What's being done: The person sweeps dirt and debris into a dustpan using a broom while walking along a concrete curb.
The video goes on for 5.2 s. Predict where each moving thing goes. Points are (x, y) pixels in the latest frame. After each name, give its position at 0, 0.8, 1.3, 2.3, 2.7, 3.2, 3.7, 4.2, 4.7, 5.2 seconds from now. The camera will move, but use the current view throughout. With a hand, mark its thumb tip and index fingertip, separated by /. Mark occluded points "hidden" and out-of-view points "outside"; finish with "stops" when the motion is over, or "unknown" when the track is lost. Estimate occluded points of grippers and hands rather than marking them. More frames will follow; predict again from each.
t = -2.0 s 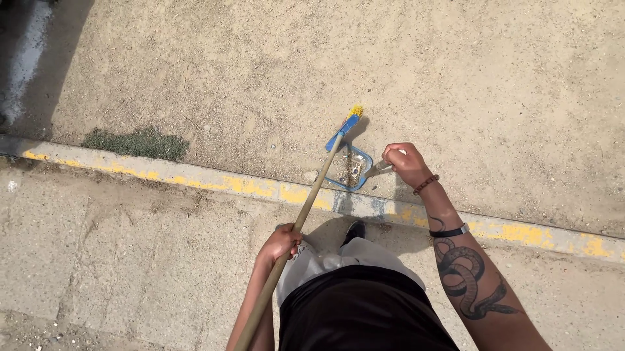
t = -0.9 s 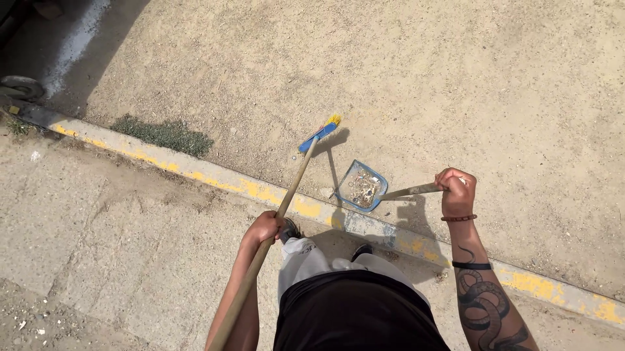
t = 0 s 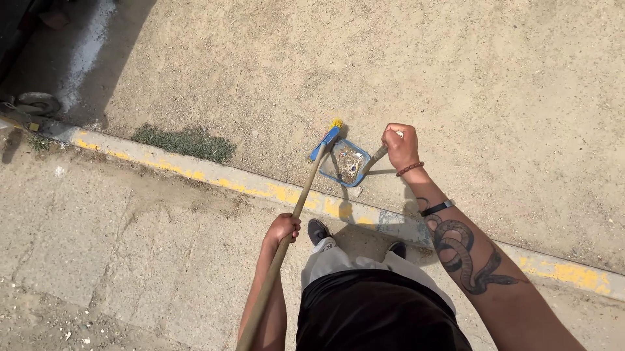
blue and yellow broom with wooden handle: (303, 198) (308, 193) (301, 193) (304, 196) (305, 195) (298, 197) (296, 198) (298, 195) (320, 230) (338, 243)
blue long-handled dustpan: (348, 163) (353, 157) (356, 161) (358, 162) (359, 160) (359, 158) (361, 160) (364, 159) (383, 172) (443, 194)
left hand: (299, 222)/(299, 222) (303, 219)/(305, 217) (296, 220)/(298, 219) (300, 218)/(301, 217) (299, 217)/(300, 216) (295, 219)/(297, 218) (292, 220)/(295, 218) (294, 218)/(294, 215) (319, 256)/(320, 252) (340, 270)/(341, 266)
right hand: (386, 139)/(385, 147) (380, 136)/(382, 146) (383, 145)/(383, 155) (382, 148)/(384, 157) (384, 148)/(385, 156) (383, 149)/(384, 157) (380, 152)/(382, 160) (392, 149)/(395, 158) (464, 157)/(468, 167) (518, 187)/(524, 196)

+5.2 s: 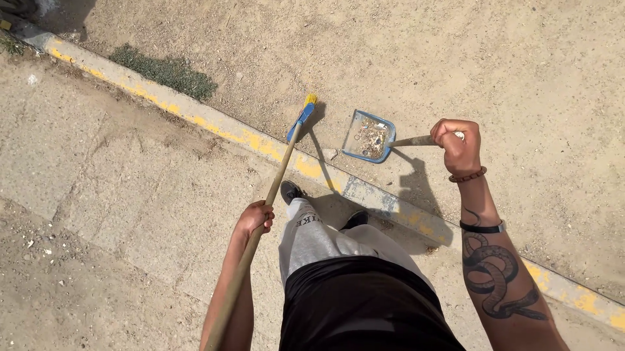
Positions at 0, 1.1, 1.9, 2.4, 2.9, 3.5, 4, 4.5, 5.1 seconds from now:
blue and yellow broom with wooden handle: (276, 183) (286, 200) (301, 197) (323, 196) (320, 186) (326, 176) (320, 179) (357, 195) (446, 260)
blue long-handled dustpan: (369, 137) (383, 162) (380, 160) (394, 163) (406, 163) (413, 174) (431, 199) (462, 239) (541, 316)
left hand: (271, 209)/(275, 207) (285, 219)/(286, 214) (296, 219)/(299, 214) (315, 220)/(312, 212) (312, 207)/(315, 201) (313, 201)/(318, 192) (301, 200)/(306, 196) (333, 208)/(338, 204) (412, 271)/(412, 267)
right hand: (441, 139)/(445, 150) (455, 163)/(456, 173) (454, 160)/(453, 169) (455, 164)/(458, 173) (486, 166)/(485, 176) (516, 197)/(515, 208) (515, 312)/(509, 319) (459, 342)/(457, 348) outside

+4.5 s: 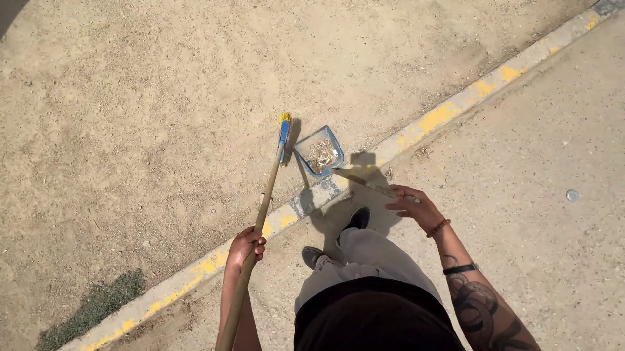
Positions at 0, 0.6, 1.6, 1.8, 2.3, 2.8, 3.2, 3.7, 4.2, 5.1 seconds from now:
blue and yellow broom with wooden handle: (264, 208) (343, 173) (463, 56) (485, 18) outside outside outside outside outside outside
blue long-handled dustpan: (320, 153) (410, 132) outside outside outside outside outside outside outside outside
left hand: (260, 233)/(263, 227) (337, 203)/(334, 201) (464, 81)/(460, 79) (485, 42)/(481, 39) outside outside outside outside outside outside
right hand: (393, 201)/(399, 205) (480, 196)/(493, 195) outside outside outside outside outside outside outside outside

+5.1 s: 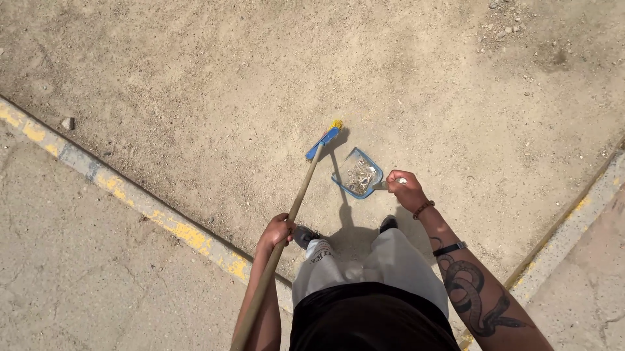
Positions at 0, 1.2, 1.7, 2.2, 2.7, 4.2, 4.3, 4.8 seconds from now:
blue and yellow broom with wooden handle: (299, 200) (286, 265) (299, 260) (343, 246) (348, 257) (336, 243) (333, 238) (327, 214)
blue long-handled dustpan: (358, 174) (318, 222) (327, 213) (354, 213) (373, 217) (381, 202) (382, 198) (412, 171)
left hand: (293, 226)/(294, 219) (295, 280)/(295, 278) (310, 275)/(310, 272) (350, 258)/(350, 256) (359, 278)/(357, 275) (342, 274)/(340, 265) (337, 271)/(336, 262) (323, 230)/(323, 236)
right hand: (388, 186)/(391, 187) (367, 200)/(371, 202) (381, 194)/(384, 196) (396, 192)/(398, 194) (413, 200)/(414, 202) (446, 187)/(454, 193) (462, 184)/(467, 195) (496, 230)/(494, 240)

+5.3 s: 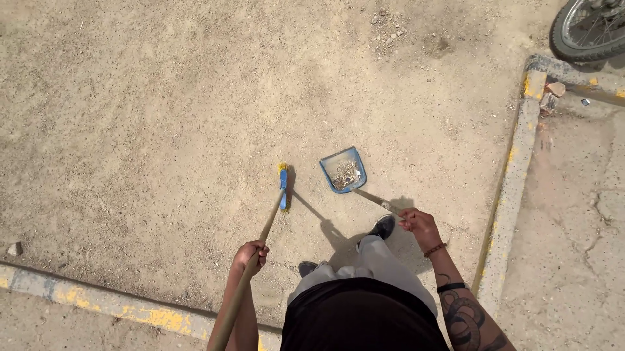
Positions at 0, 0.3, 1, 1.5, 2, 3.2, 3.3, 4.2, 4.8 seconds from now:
blue and yellow broom with wooden handle: (266, 232) (290, 205) (320, 133) (328, 95) (360, 68) (389, 56) (387, 62) (375, 113) (350, 114)
blue long-handled dustpan: (344, 171) (360, 158) (375, 65) (370, 32) (382, 3) outside outside outside outside
left hand: (264, 244)/(264, 245) (290, 219)/(289, 220) (324, 149)/(324, 151) (336, 108)/(335, 110) (375, 77)/(378, 79) (405, 62)/(405, 64) (405, 68)/(404, 71) (388, 118)/(390, 119) (364, 122)/(361, 127)
right hand: (410, 218)/(409, 224) (439, 193)/(442, 198) (464, 75)/(470, 78) (447, 5)/(453, 5) outside outside outside outside outside

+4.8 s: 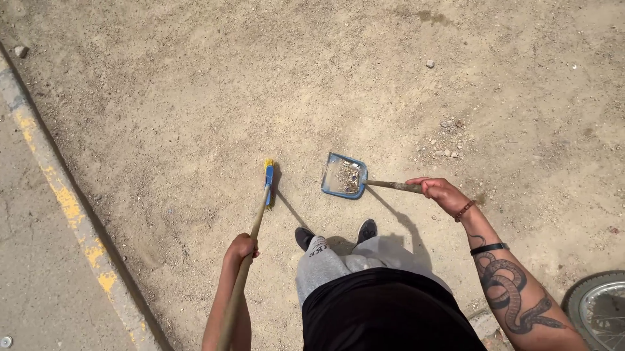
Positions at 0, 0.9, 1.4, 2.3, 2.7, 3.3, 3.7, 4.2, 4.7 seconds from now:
blue and yellow broom with wooden handle: (257, 225) (288, 116) (324, 22) outside outside outside outside outside outside
blue long-handled dustpan: (345, 176) (357, 85) outside outside outside outside outside outside outside
left hand: (255, 245)/(255, 243) (291, 129)/(291, 135) (328, 39)/(329, 41) outside outside outside outside outside outside
right hand: (427, 196)/(424, 199) (469, 110)/(469, 115) outside outside outside outside outside outside outside

